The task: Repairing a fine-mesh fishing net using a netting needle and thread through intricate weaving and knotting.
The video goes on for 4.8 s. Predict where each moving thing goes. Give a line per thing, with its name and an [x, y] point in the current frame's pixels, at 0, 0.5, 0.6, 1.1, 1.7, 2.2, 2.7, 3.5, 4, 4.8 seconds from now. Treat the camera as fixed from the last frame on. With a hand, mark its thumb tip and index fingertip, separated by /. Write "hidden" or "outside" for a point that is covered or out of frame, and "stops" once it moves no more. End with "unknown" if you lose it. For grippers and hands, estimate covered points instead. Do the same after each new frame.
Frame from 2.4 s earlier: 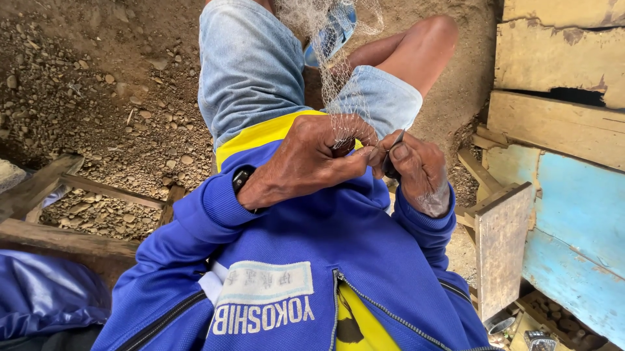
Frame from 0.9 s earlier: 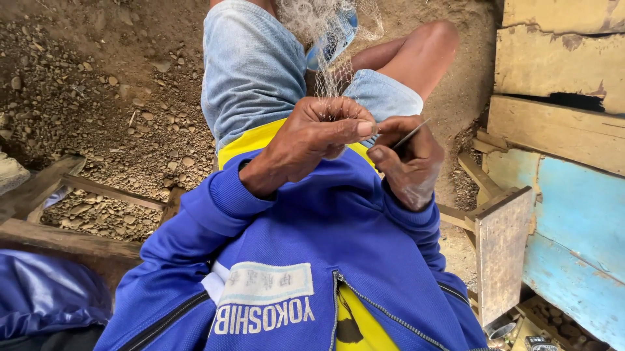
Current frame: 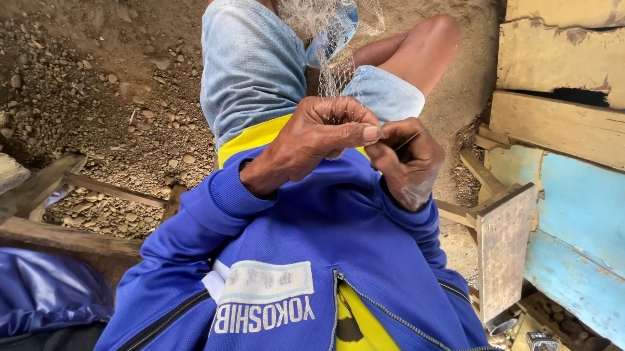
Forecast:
white fine-mesh fishing net: [330, 49] [334, 64] [333, 64] [333, 63] [333, 64] [334, 65] [334, 66] [328, 34] outside outside
small black-handled knife: [404, 145] [419, 140] [419, 139] [398, 145] [393, 152] [393, 157] [392, 159] [443, 139] [419, 147] hidden
left hand: [375, 133]/[374, 130] [374, 157]/[381, 141] [373, 149]/[379, 143] [377, 142]/[383, 138] [381, 147]/[385, 148] [383, 153]/[385, 156] [383, 154]/[383, 159] [373, 104]/[377, 104] [408, 39]/[410, 46] outside
right hand: [366, 139]/[378, 135] [382, 146]/[388, 146] [384, 146]/[390, 145] [368, 167]/[383, 138] [391, 147]/[374, 145] [392, 144]/[374, 142] [388, 153]/[373, 153] [468, 113]/[451, 109] [438, 130]/[436, 133] [401, 178]/[405, 183]

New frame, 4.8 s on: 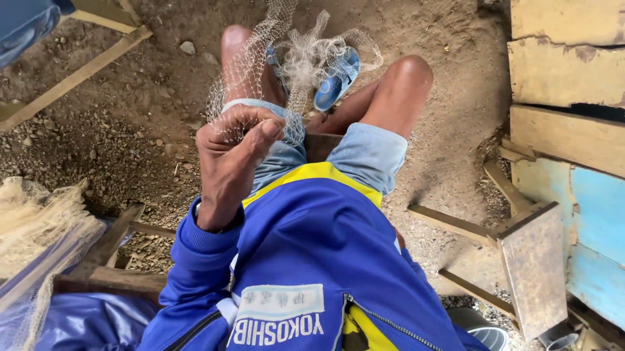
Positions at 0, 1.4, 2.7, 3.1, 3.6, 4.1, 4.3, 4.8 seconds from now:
white fine-mesh fishing net: [288, 63] [294, 86] [303, 52] [309, 57] [323, 66] [317, 68] [337, 65] [320, 68]
left hand: [279, 122]/[281, 122] [320, 130]/[323, 122] [325, 85]/[327, 80] [327, 98]/[330, 93] [285, 101]/[282, 113] [262, 64]/[272, 70] [280, 59]/[310, 60] [335, 115]/[350, 91]
right hand: [398, 224]/[402, 228] [378, 140]/[369, 136] [339, 106]/[336, 72] [324, 120]/[330, 105] [404, 65]/[396, 69] [389, 104]/[377, 104] [392, 114]/[380, 116] [379, 107]/[373, 108]

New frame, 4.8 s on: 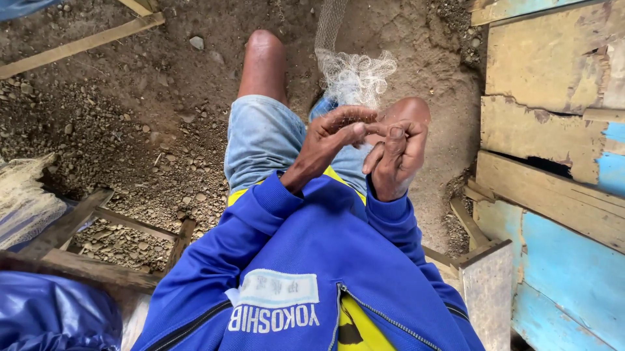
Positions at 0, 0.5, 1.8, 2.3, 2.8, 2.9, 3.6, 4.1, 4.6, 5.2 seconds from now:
white fine-mesh fishing net: [352, 83] [353, 87] [369, 81] [368, 83] [364, 86] stops
left hand: [359, 128]/[374, 108] [323, 124]/[323, 130] [398, 131]/[389, 143] [385, 130]/[382, 136] [378, 131]/[375, 137] [375, 132]/[371, 138] [376, 142]/[371, 147] [377, 156]/[381, 155] [378, 160]/[388, 159] [363, 146]/[373, 151]
right hand: [402, 126]/[395, 125] [472, 117]/[460, 110] [407, 143]/[407, 139] [379, 147]/[385, 138] [355, 157]/[365, 144] [363, 157]/[374, 132] [381, 149]/[381, 140] [387, 151]/[385, 145] [385, 156]/[383, 156] [393, 154]/[389, 153]

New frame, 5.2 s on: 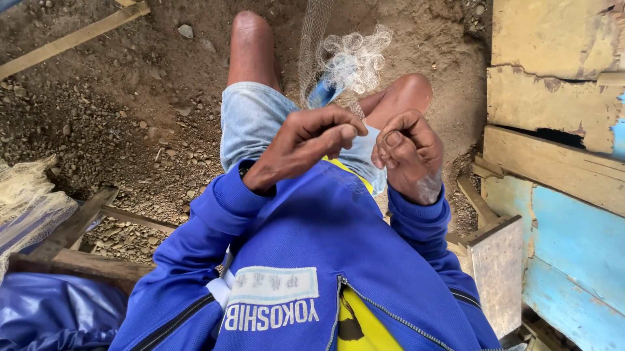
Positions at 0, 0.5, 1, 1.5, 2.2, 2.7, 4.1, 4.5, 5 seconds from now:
left hand: [354, 130]/[364, 135] [359, 143]/[358, 152] [353, 141]/[351, 145] [357, 141]/[353, 149] [361, 159]/[363, 157] [364, 153]/[372, 153] [357, 153]/[354, 157] [352, 145]/[348, 151] [356, 162]/[349, 169]
right hand: [389, 136]/[385, 135] [386, 136]/[383, 134] [384, 138]/[380, 136] [352, 152]/[357, 137] [374, 149]/[371, 141] [376, 143]/[373, 142] [375, 136]/[368, 141] [375, 133]/[369, 138] [375, 129]/[370, 130]

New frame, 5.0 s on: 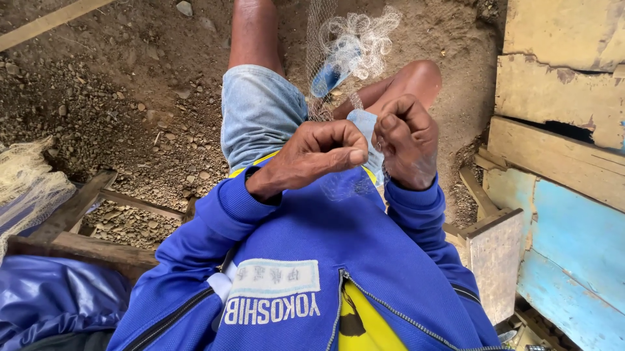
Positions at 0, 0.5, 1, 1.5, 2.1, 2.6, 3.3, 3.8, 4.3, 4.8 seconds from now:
left hand: [365, 154]/[357, 162] [363, 148]/[358, 153] [360, 159]/[359, 156] [363, 153]/[370, 149] [350, 131]/[353, 140] [352, 136]/[348, 144] [357, 158]/[357, 157] [366, 155]/[372, 151] [355, 136]/[357, 144] [358, 152]/[353, 157]
right hand: [385, 120]/[380, 121] [364, 155]/[367, 129] [372, 144]/[372, 136] [375, 140]/[370, 136] [387, 135]/[384, 134] [371, 145]/[367, 136] [371, 149]/[368, 140] [376, 142]/[371, 140] [390, 142]/[381, 147] [377, 144]/[374, 147]

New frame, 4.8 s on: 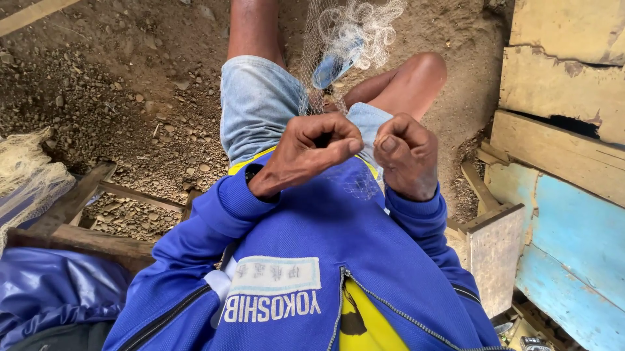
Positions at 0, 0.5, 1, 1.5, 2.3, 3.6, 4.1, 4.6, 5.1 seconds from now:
left hand: [361, 147]/[356, 153] [367, 148]/[362, 153] [362, 158]/[362, 157] [364, 148]/[371, 145] [356, 142]/[349, 150] [354, 145]/[349, 155] [353, 137]/[348, 146] [351, 134]/[347, 142] [357, 136]/[353, 144]
right hand: [380, 139]/[377, 141] [368, 158]/[373, 136] [377, 147]/[377, 141] [379, 135]/[375, 134] [391, 137]/[388, 137] [387, 140]/[387, 140] [374, 145]/[372, 140] [344, 152]/[352, 148] [362, 143]/[364, 132]

